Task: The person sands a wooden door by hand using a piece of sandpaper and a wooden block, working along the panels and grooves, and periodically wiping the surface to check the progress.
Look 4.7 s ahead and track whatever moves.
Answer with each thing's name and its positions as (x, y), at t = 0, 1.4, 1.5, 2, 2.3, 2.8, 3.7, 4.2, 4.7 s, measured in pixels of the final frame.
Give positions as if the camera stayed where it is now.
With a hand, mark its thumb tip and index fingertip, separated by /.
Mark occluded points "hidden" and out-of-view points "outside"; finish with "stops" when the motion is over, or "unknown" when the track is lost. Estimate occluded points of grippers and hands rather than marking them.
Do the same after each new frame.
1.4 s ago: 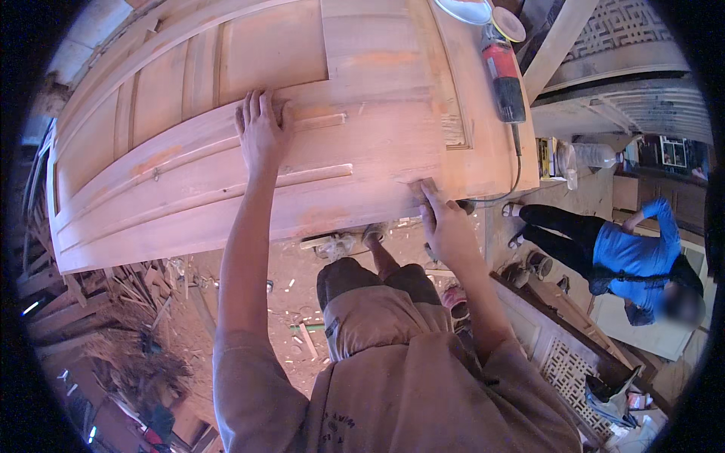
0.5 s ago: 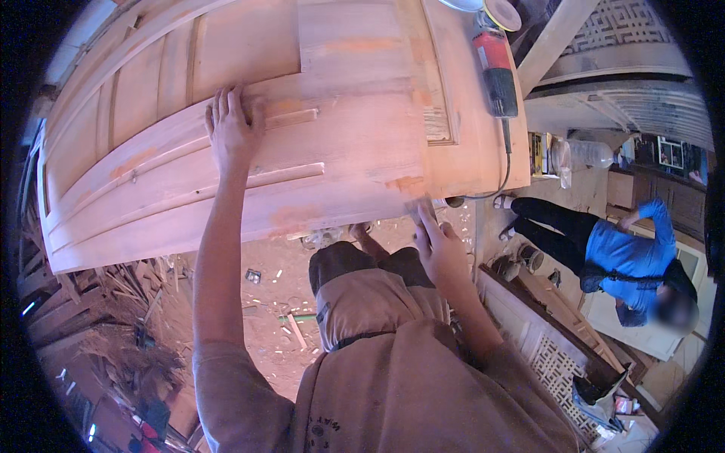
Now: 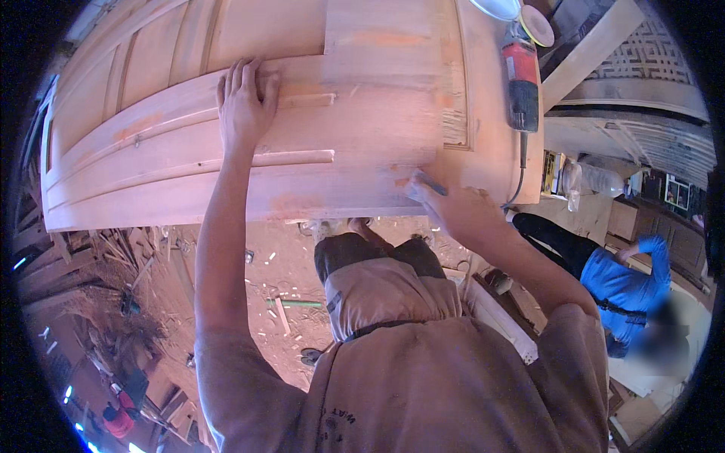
putty knife: (428, 190) (456, 208) (455, 200) (449, 211) (460, 252) (445, 237) (358, 98) (370, 94) (363, 95)
left hand: (274, 76)/(257, 59) (273, 77)/(254, 60) (272, 76)/(251, 60) (277, 76)/(257, 62) (273, 74)/(255, 59) (217, 254)/(216, 243) (258, 216)/(228, 219) stops
right hand: (431, 210)/(418, 187) (464, 215)/(460, 200) (460, 216)/(455, 198) (454, 217)/(445, 204) (458, 249)/(445, 225) (446, 223)/(440, 197) (374, 105)/(363, 98) (380, 98)/(369, 88) (379, 99)/(376, 94)

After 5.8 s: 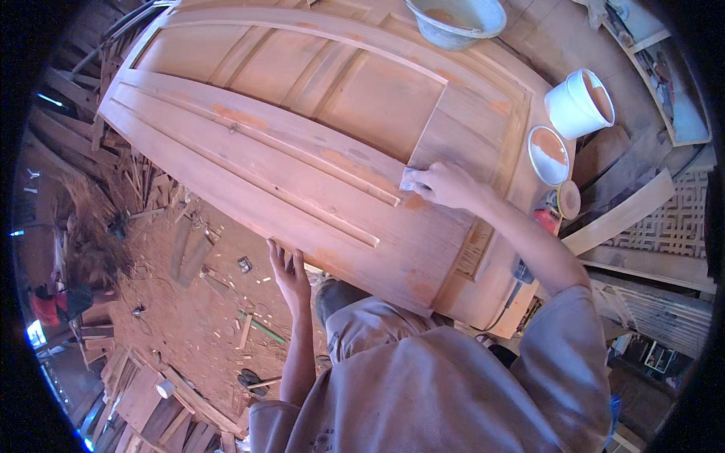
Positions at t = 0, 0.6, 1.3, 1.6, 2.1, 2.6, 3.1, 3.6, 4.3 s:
putty knife: (416, 181) (462, 223) (403, 247) (304, 259) (230, 254) (233, 228) (182, 154) (161, 122) (136, 107)
left hand: (295, 252)/(268, 240) (296, 253)/(266, 241) (302, 263)/(275, 238) (297, 268)/(292, 238) (229, 328)/(225, 313) (206, 312)/(208, 309) (174, 247)/(179, 250) (115, 123)/(113, 136) (112, 118)/(114, 125)
right hand: (423, 187)/(420, 184) (466, 204)/(450, 210) (419, 225)/(398, 241) (324, 246)/(301, 261) (241, 236)/(222, 249) (244, 211)/(223, 215) (194, 135)/(177, 139) (169, 103)/(161, 102) (142, 95)/(134, 103)

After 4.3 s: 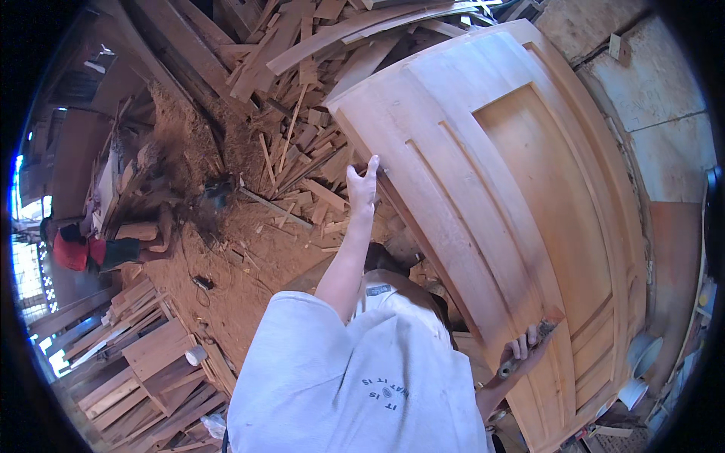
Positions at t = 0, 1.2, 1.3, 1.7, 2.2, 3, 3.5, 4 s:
putty knife: (535, 337) (522, 345) (523, 347) (518, 348) (507, 354) (472, 388) (460, 413) outside
left hand: (377, 158)/(366, 164) (416, 175)/(397, 144) (421, 164)/(404, 133) (413, 132)/(397, 104) (416, 143)/(419, 121) (448, 190)/(454, 179) (458, 277)/(477, 263) (452, 332)/(474, 321)
right hand: (552, 335)/(539, 335) (539, 342)/(532, 329) (540, 344)/(534, 330) (533, 353)/(524, 345) (525, 357)/(511, 351) (484, 393)/(479, 382) (473, 421)/(473, 404) outside/(457, 451)

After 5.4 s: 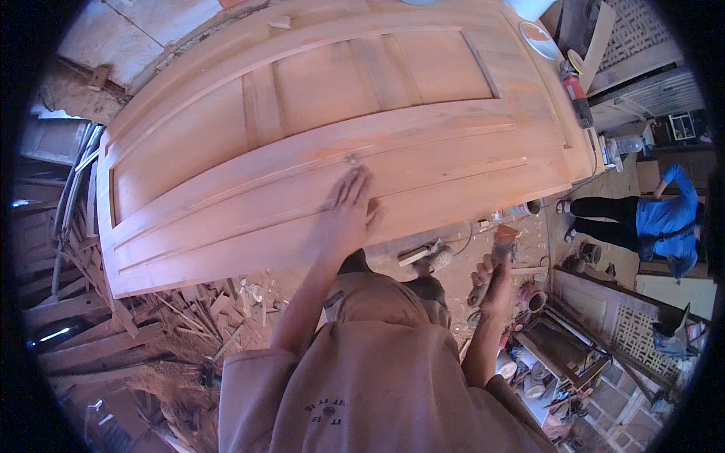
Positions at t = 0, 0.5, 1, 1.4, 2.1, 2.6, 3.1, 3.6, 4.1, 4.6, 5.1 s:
putty knife: (494, 260) (563, 218) (564, 192) (514, 179) (486, 181) (488, 180) (504, 176) (479, 144) (472, 145) (469, 115) (516, 167)
left hand: (375, 202)/(362, 171) (378, 176)/(347, 163) (361, 180)/(338, 165) (373, 182)/(350, 167) (379, 179)/(353, 165) (381, 177)/(354, 163) (379, 179)/(350, 167) (384, 176)/(354, 164) stops
right hand: (509, 255)/(496, 256) (571, 212)/(561, 210) (572, 188)/(564, 191) (518, 189)/(524, 163) (484, 191)/(479, 168) (487, 189)/(482, 166) (506, 179)/(500, 159) (482, 160)/(481, 141) (482, 165)/(471, 140) (473, 138)/(466, 114) (512, 169)/(510, 163)

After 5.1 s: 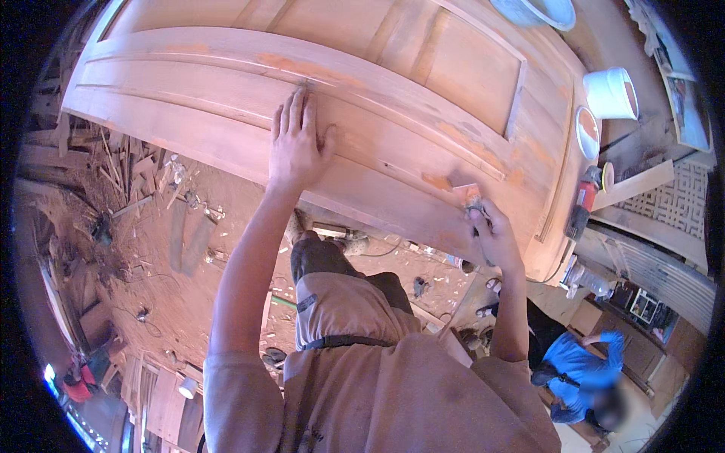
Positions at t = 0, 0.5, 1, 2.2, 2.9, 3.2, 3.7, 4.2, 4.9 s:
putty knife: (476, 215) (468, 203) (474, 181) (473, 197) (469, 190) (476, 182) (500, 176) (473, 207) (460, 169)
right hand: (471, 214)/(472, 206) (471, 212)/(469, 201) (458, 186)/(457, 184) (464, 198)/(469, 192) (460, 193)/(459, 184) (456, 186)/(454, 183) (482, 185)/(480, 182) (465, 215)/(471, 187) (443, 165)/(449, 148)

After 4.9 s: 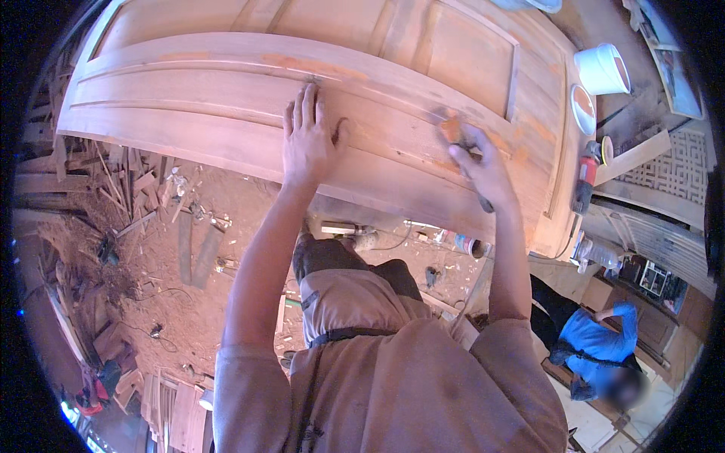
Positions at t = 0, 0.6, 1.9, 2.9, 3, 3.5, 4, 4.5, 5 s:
putty knife: (467, 152) (484, 261) (534, 232) (520, 251) (516, 251) (519, 293) (554, 260) (531, 255) (615, 207)
left hand: (343, 120)/(318, 90) (335, 122)/(311, 92) (324, 113)/(311, 84) (334, 117)/(307, 97) (333, 118)/(307, 98) (349, 119)/(322, 96) (337, 120)/(313, 97) (328, 123)/(306, 101) (319, 125)/(298, 104)
right hand: (451, 150)/(455, 133) (489, 262)/(490, 243) (535, 225)/(531, 218) (515, 251)/(532, 244) (510, 251)/(526, 244) (524, 287)/(519, 284) (547, 263)/(552, 247) (527, 261)/(533, 244) (612, 208)/(613, 196)

